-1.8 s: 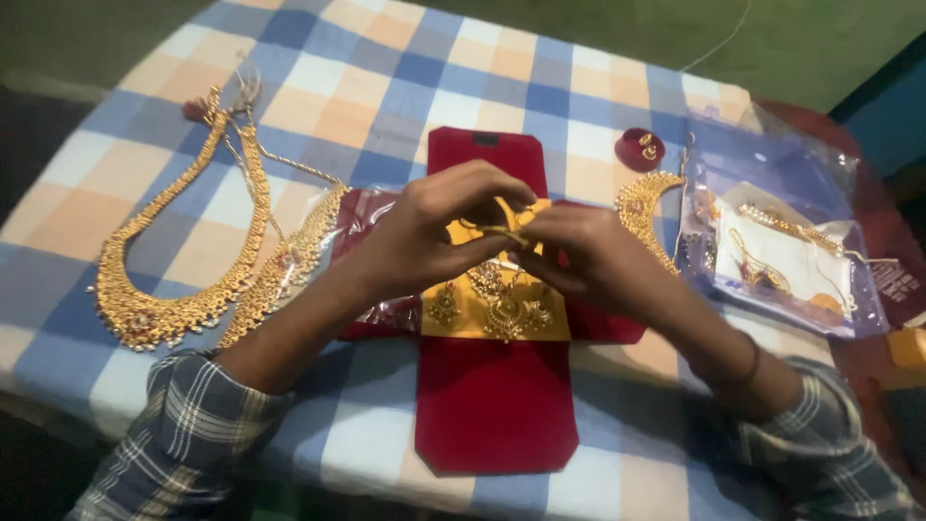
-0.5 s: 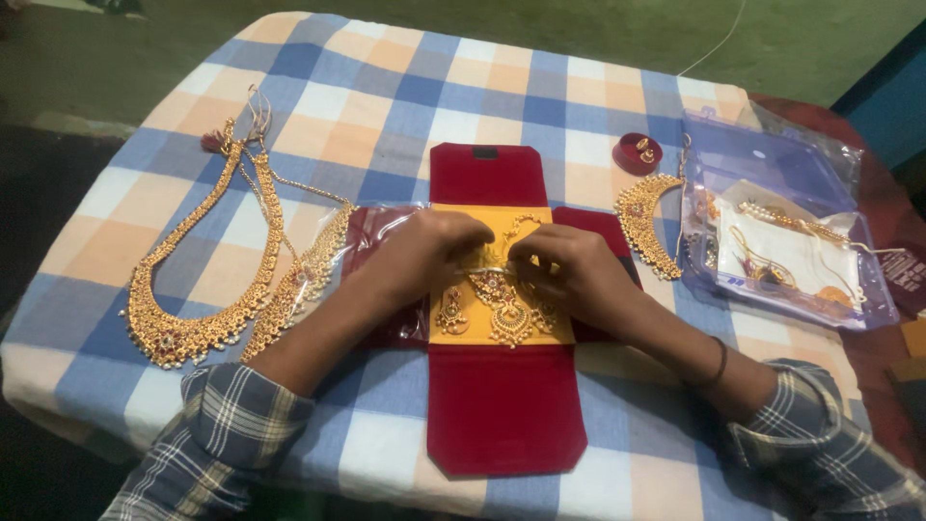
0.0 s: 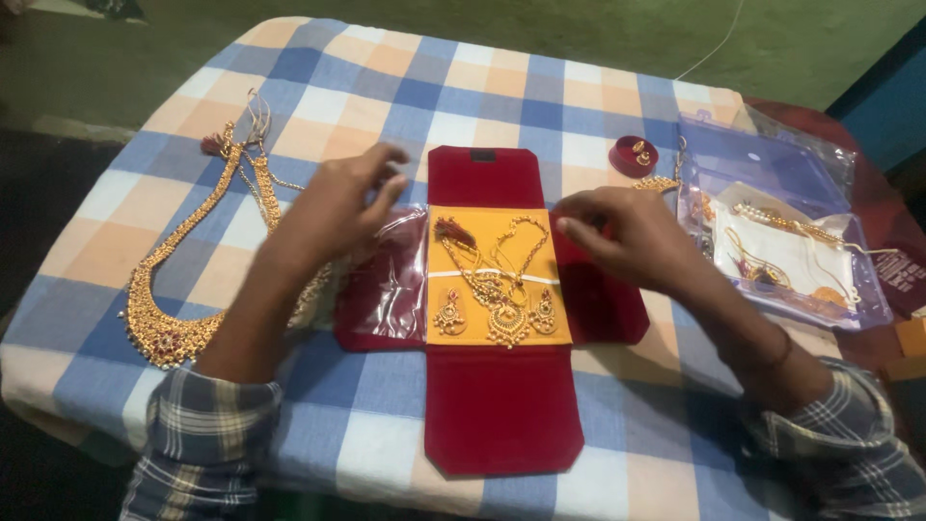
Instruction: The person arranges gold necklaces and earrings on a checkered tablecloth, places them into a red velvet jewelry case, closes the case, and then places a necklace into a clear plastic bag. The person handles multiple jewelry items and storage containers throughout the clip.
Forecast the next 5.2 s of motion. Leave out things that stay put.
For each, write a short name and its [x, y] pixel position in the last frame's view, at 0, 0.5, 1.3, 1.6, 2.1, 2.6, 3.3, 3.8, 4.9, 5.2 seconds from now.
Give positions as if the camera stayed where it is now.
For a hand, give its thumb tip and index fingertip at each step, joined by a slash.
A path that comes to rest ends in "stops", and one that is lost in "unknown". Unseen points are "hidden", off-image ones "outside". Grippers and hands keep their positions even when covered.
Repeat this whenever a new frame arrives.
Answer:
left hand: [409, 189]/[411, 172] [405, 225]/[388, 209] [406, 172]/[409, 135] [516, 277]/[525, 213] [536, 321]/[540, 252] [496, 274]/[512, 221] [395, 189]/[366, 207] [387, 189]/[396, 171] [540, 299]/[512, 224] [532, 298]/[499, 197]
right hand: [563, 228]/[558, 216] [584, 246]/[597, 206] [583, 239]/[597, 199] [587, 236]/[602, 193] [587, 216]/[604, 201] [537, 260]/[528, 217] [579, 277]/[580, 238] [599, 257]/[612, 188] [579, 251]/[570, 231] [529, 253]/[532, 207]

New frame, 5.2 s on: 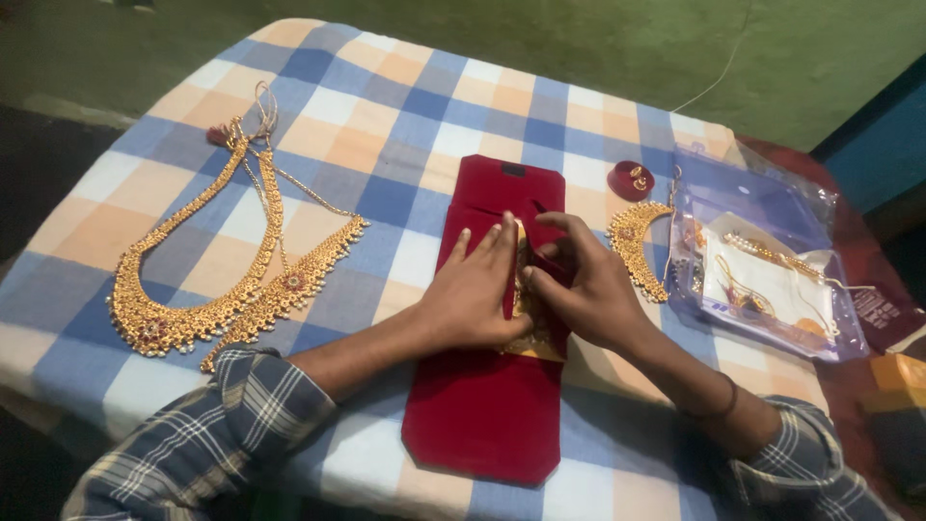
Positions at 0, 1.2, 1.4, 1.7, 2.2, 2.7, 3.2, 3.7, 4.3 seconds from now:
red velvet jewelry case: [495, 307] [497, 308] [500, 311] [501, 309] [501, 304] [500, 273] [501, 261] [501, 263] [502, 254]
left hand: [530, 319]/[504, 218] [499, 283]/[506, 245] [515, 294]/[510, 242] [533, 282]/[524, 222] [531, 316]/[534, 248] [521, 307]/[530, 247] [489, 273]/[493, 246] [506, 323]/[498, 293] [487, 337]/[507, 290]
right hand: [531, 273]/[536, 230] [509, 418]/[503, 319] [504, 434]/[502, 323] [501, 445]/[503, 336] [531, 487]/[506, 417] [566, 358]/[562, 345] [539, 269]/[543, 272] [532, 276]/[546, 275] [519, 186]/[546, 138]

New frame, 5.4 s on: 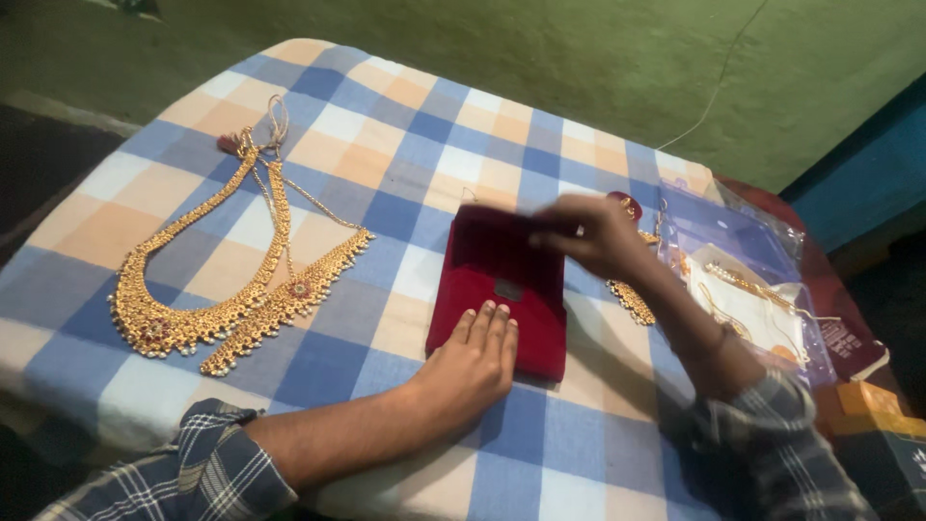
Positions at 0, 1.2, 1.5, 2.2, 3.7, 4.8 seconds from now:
red velvet jewelry case: [501, 297] [500, 295] [505, 292] [505, 294] [374, 118] hidden
dark blue and yellow watch box: [881, 460] [881, 460] [881, 460] [881, 460] [881, 460] [887, 432]
left hand: [484, 363]/[506, 315] [483, 355]/[503, 314] [480, 362]/[498, 317] [473, 271]/[445, 249] [355, 85]/[331, 76] unknown
right hand: [538, 240]/[533, 223] [522, 321]/[500, 287] [540, 351]/[523, 310] [550, 310]/[563, 293] [550, 308]/[539, 280] [876, 430]/[920, 378]

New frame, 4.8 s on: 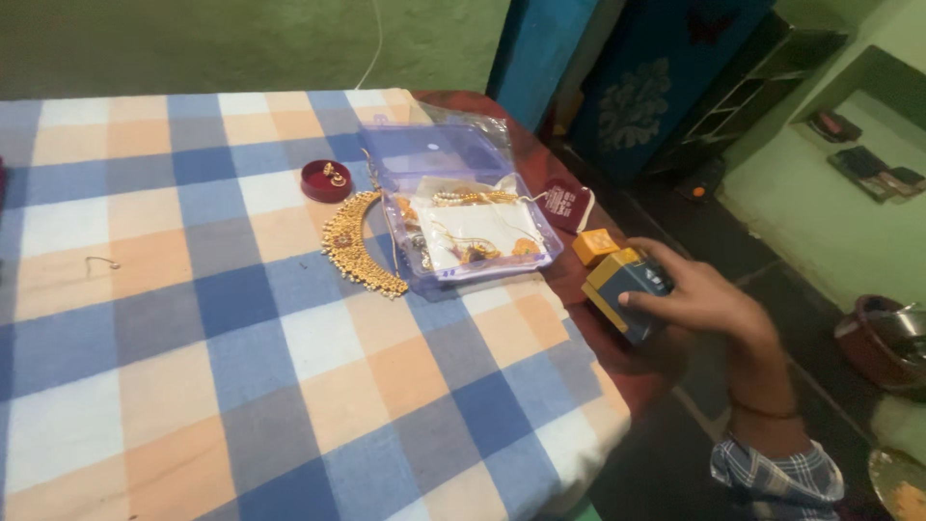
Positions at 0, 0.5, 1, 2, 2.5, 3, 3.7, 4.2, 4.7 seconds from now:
dark blue and yellow watch box: [631, 292] [364, 329] [246, 410] [209, 268] [37, 194] [44, 174] [35, 196] stops
right hand: [624, 298]/[633, 235] [399, 322]/[373, 242] [297, 375]/[285, 276] [273, 307]/[247, 190] [108, 235]/[82, 122] [120, 214]/[93, 130] [174, 230]/[113, 126] [554, 192]/[559, 169] [596, 282]/[594, 247]

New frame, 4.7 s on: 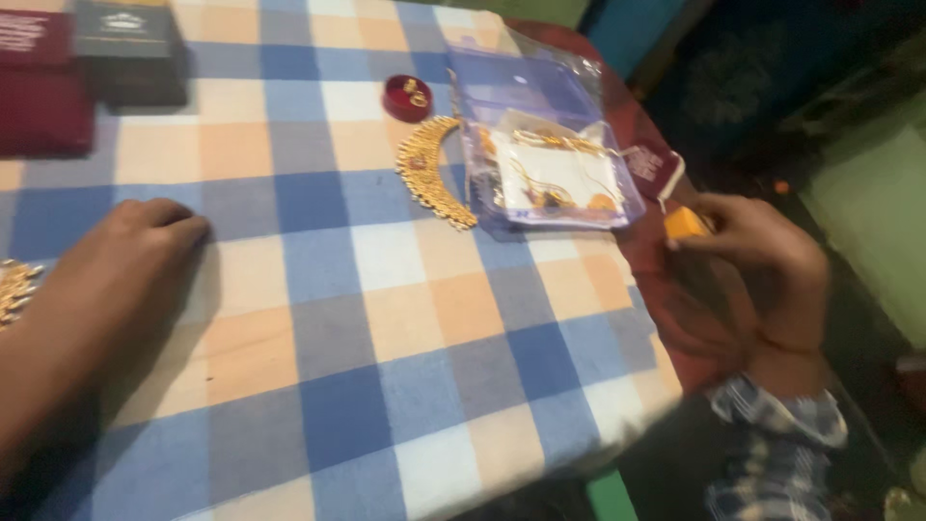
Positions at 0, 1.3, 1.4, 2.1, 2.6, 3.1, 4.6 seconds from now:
small orange box: [686, 226] [80, 127] stops
round red container with earrings: [407, 97] [407, 97] [407, 97] [315, 79] [256, 68] [131, 91] [136, 86]
purple plastic jewelry box: [543, 140] [543, 140] [543, 140] [543, 140] [543, 140] [543, 140] [525, 159]
clear plastic bag: [560, 61] [560, 61] [560, 61] [560, 61] [560, 61] [560, 61] [556, 91]
left hand: [182, 253]/[197, 242] [221, 267]/[235, 243] [214, 260]/[222, 221] [198, 243]/[203, 239] [218, 259]/[239, 233] [223, 263]/[238, 254] [463, 121]/[434, 116]
right hand: [678, 246]/[681, 209] [185, 158]/[180, 103] [213, 166]/[198, 116] [383, 135]/[379, 87] [266, 109]/[250, 48] [162, 137]/[120, 56] [604, 138]/[607, 145]

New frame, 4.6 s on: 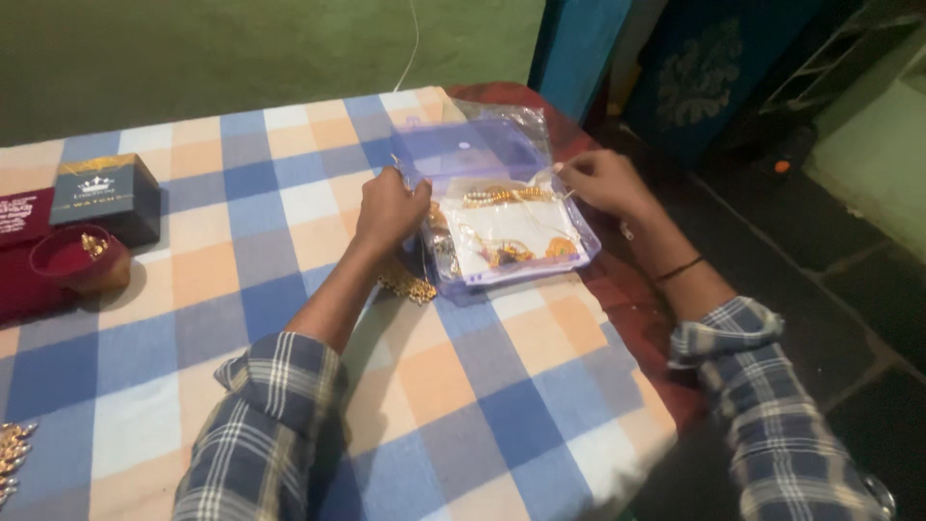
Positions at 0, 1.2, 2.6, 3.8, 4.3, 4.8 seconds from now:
purple plastic jewelry box: [489, 205] [376, 238] [365, 166] [324, 196] stops
clear plastic bag: [514, 137] [527, 134] [477, 115] [288, 426] [271, 403] [270, 409]
left hand: [428, 184]/[404, 185] [299, 210]/[279, 200] [282, 161]/[263, 151] [321, 433]/[291, 343] [367, 454]/[345, 351] [366, 422]/[338, 340]
right hand: [561, 170]/[569, 175] [546, 176]/[557, 144] [496, 130]/[497, 130] [456, 375]/[436, 369] [432, 335]/[428, 325] [425, 362]/[434, 342]

